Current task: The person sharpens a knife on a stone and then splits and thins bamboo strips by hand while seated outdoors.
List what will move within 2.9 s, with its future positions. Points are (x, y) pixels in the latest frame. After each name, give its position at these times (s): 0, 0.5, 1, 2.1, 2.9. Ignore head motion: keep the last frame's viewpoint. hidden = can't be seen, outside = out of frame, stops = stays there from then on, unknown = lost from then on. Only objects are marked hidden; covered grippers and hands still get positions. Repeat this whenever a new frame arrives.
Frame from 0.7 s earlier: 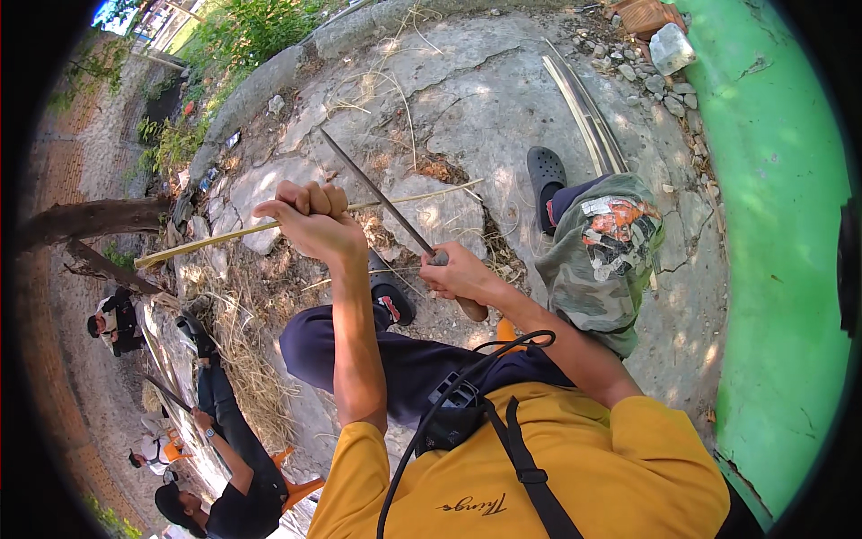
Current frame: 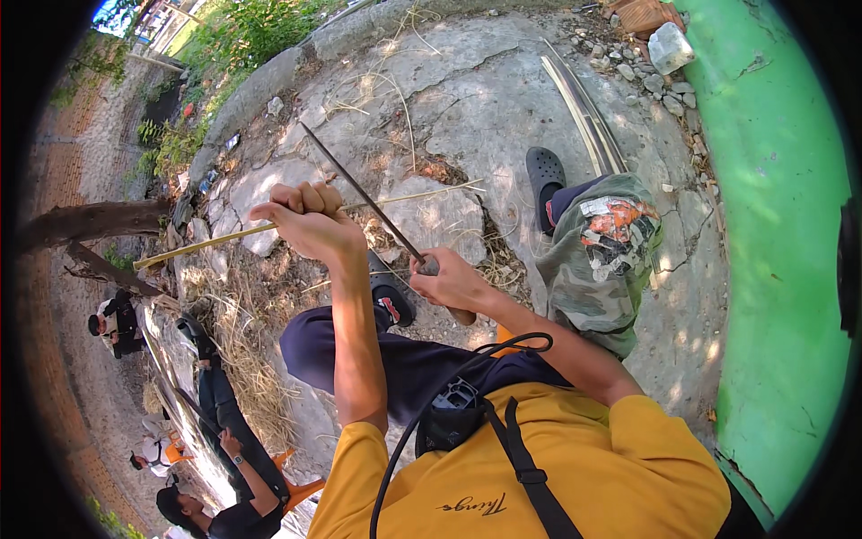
long knife with wooden handle: (387, 220) (389, 226) (384, 223) (415, 226) (406, 222)

